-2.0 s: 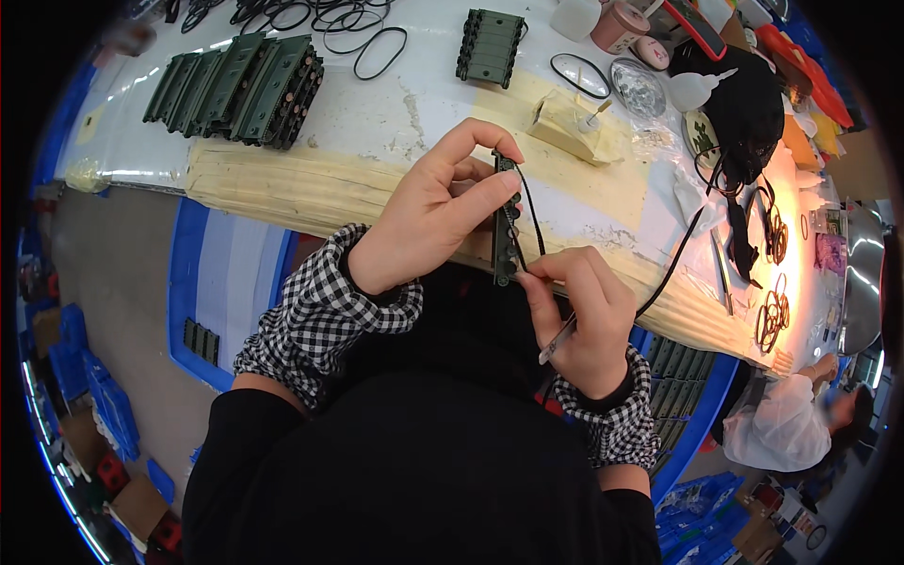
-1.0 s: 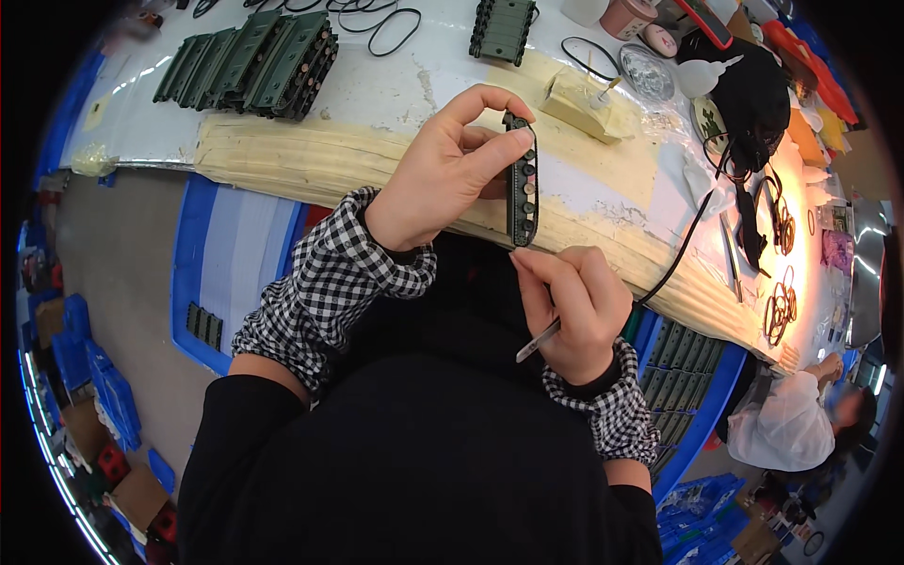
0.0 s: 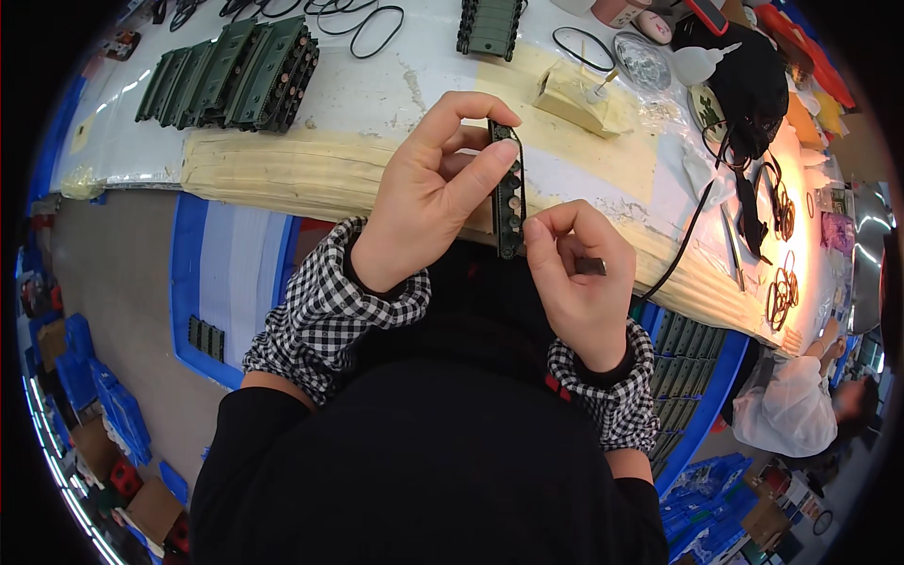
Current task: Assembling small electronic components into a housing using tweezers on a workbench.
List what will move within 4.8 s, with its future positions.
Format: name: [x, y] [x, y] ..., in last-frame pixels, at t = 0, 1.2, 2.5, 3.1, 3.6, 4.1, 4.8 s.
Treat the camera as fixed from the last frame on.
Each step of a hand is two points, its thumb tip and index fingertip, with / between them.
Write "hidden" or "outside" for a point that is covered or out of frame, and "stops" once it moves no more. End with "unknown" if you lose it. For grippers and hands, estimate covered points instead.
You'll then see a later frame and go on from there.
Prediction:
green toy tank chassis: [507, 192] [512, 196] [506, 194] [501, 185] [498, 176] [516, 186] [517, 273]
black rubber track band: [523, 188] [528, 193] [521, 191] [516, 182] [513, 174] [532, 182] [523, 287]
metal tweezers: [588, 266] [596, 248] [591, 246] [587, 255] [611, 263] [600, 260] [652, 222]
left hand: [505, 153]/[510, 122] [508, 159]/[512, 118] [496, 149]/[490, 107] [496, 147]/[487, 106] [487, 131]/[478, 91] [506, 147]/[504, 97] [539, 239]/[548, 148]
right hand: [529, 233]/[542, 240] [527, 235]/[524, 241] [532, 235]/[521, 242] [530, 226]/[528, 241] [555, 217]/[544, 225] [533, 229]/[536, 237] [573, 218]/[553, 197]

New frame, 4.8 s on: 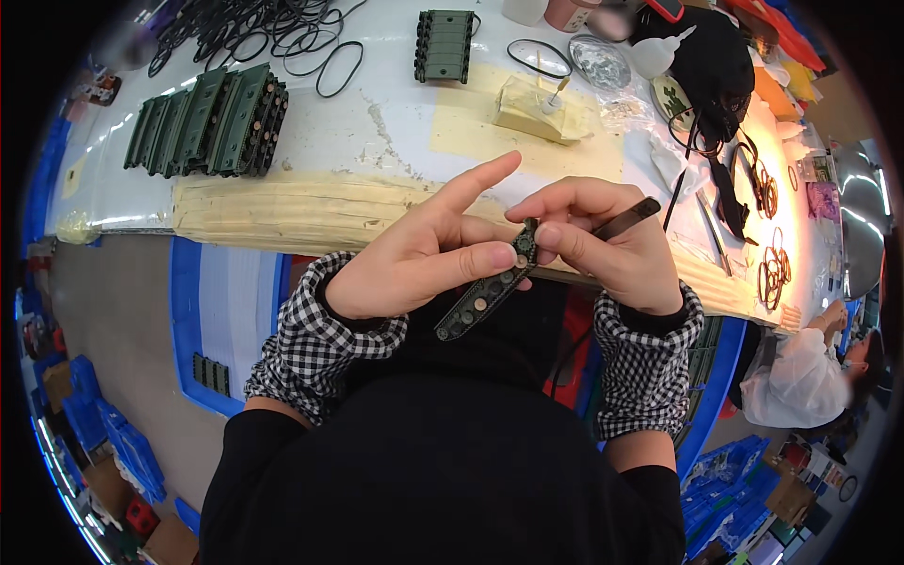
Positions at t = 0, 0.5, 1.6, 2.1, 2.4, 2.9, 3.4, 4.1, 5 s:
green toy tank chassis: [489, 290] [502, 269] [518, 241] [499, 229] [499, 233] [503, 232] [504, 230] [495, 216] [494, 216]
black rubber track band: [496, 302] [505, 277] [517, 256] [487, 242] [484, 247] [492, 246] hidden hidden hidden
metal tweezers: [616, 225] [612, 233] [617, 227] [602, 237] [594, 248] [589, 256] [583, 256] [574, 289] [558, 295]
left hand: [504, 255]/[510, 165] [505, 252]/[524, 203] [504, 254]/[499, 236] [498, 238]/[494, 208] [494, 242]/[485, 218] [490, 245]/[481, 222] [482, 248]/[482, 229] [482, 233]/[479, 217] [482, 235]/[479, 213]
right hand: [536, 231]/[516, 213] [541, 240]/[536, 228] [542, 231]/[533, 211] [528, 221]/[524, 205] [523, 231]/[521, 210] [519, 236]/[515, 211] [521, 228]/[513, 210] [532, 274]/[548, 251] [522, 265]/[532, 246]

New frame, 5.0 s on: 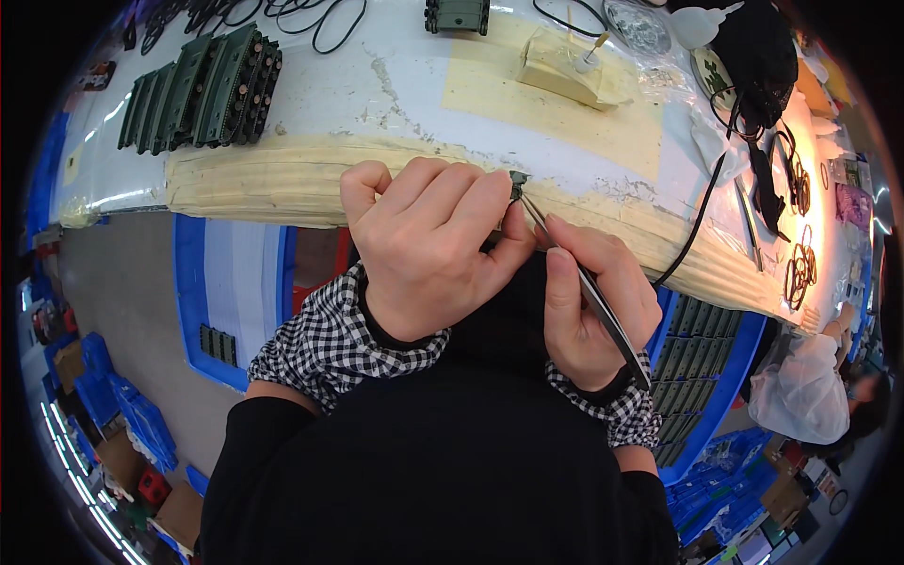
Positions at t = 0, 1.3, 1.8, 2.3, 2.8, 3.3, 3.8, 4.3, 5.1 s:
green toy tank chassis: [516, 186] [514, 186] [517, 188] [513, 191] [510, 197] [510, 196] [509, 196] [513, 200] [525, 85]
black rubber track band: hidden hidden hidden hidden [500, 215] [501, 214] [501, 213] [505, 217] [513, 100]
metal tweezers: [586, 284] [601, 273] [581, 299] [603, 270] [630, 235] [631, 225] [632, 216] [638, 233] [656, 106]
left hand: [500, 207]/[498, 182] [504, 206]/[493, 190] [512, 218]/[496, 197] [512, 215]/[495, 197] [503, 211]/[491, 201] [501, 209]/[489, 202] [496, 209]/[487, 204] [500, 214]/[491, 208] [509, 103]/[504, 82]
right hand: [545, 246]/[559, 224] [555, 242]/[565, 226] [541, 257]/[543, 226] [547, 251]/[554, 219] [569, 239]/[565, 206] [565, 230]/[559, 196] [564, 220]/[557, 190] [563, 235]/[543, 214] [611, 50]/[624, 42]

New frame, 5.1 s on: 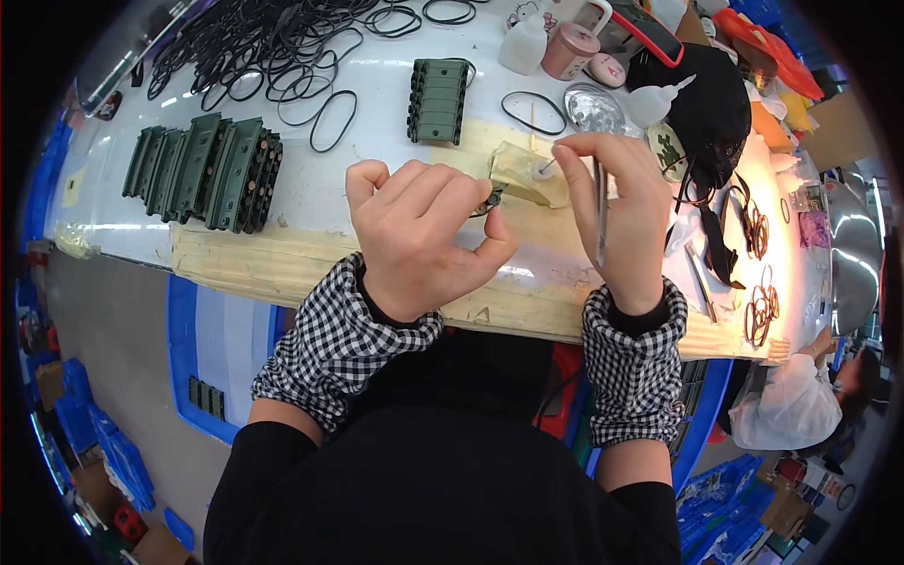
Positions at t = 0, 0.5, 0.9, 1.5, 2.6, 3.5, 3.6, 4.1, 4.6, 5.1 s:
green toy tank chassis: [490, 199] [498, 202] [500, 203] [499, 204] [500, 253] [472, 226] [482, 227] [501, 240] [499, 242] [488, 260]
black rubber track band: [480, 213] [490, 217] [490, 218] [490, 221] hidden [461, 242] [467, 242] [487, 258] [483, 261] hidden
metal tweezers: [602, 205] [614, 219] [614, 220] [616, 220] [637, 250] [603, 219] [595, 220] [623, 264] [648, 263] [618, 241]
thin glue applicator stick: [552, 161] [531, 184] [531, 183] [534, 179] [558, 204] [562, 159] [558, 166] [548, 223] [577, 187] [550, 159]
left hand: [477, 214]/[473, 199] [484, 218]/[481, 203] [482, 218]/[479, 203] [484, 219]/[481, 204] [475, 210]/[481, 216] [468, 242]/[467, 220] [471, 242]/[467, 220] [486, 253]/[487, 240] [482, 258]/[483, 241] [455, 235]/[464, 227]
right hand: [565, 157]/[576, 149] [567, 156]/[555, 163] [568, 156]/[556, 162] [568, 156]/[558, 159] [611, 195]/[583, 193] [585, 151]/[592, 152] [584, 155]/[588, 154] [579, 213]/[574, 211] [622, 181]/[619, 181] [576, 189]/[603, 154]

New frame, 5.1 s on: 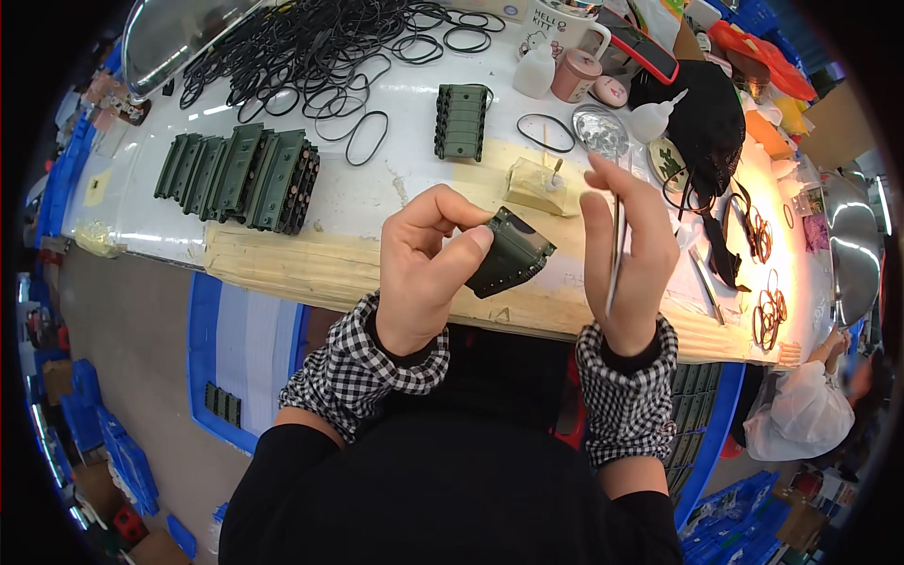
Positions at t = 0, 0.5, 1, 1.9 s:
green toy tank chassis: [507, 254] [531, 266] [525, 272] [465, 214]
metal tweezers: [619, 237] [601, 285] [588, 296] [604, 272]
left hand: [479, 233]/[487, 226] [509, 243]/[522, 227] [506, 241]/[509, 237] [467, 222]/[473, 208]
right hand: [581, 195]/[602, 163] [551, 256]/[565, 218] [543, 264]/[552, 229] [573, 245]/[568, 228]

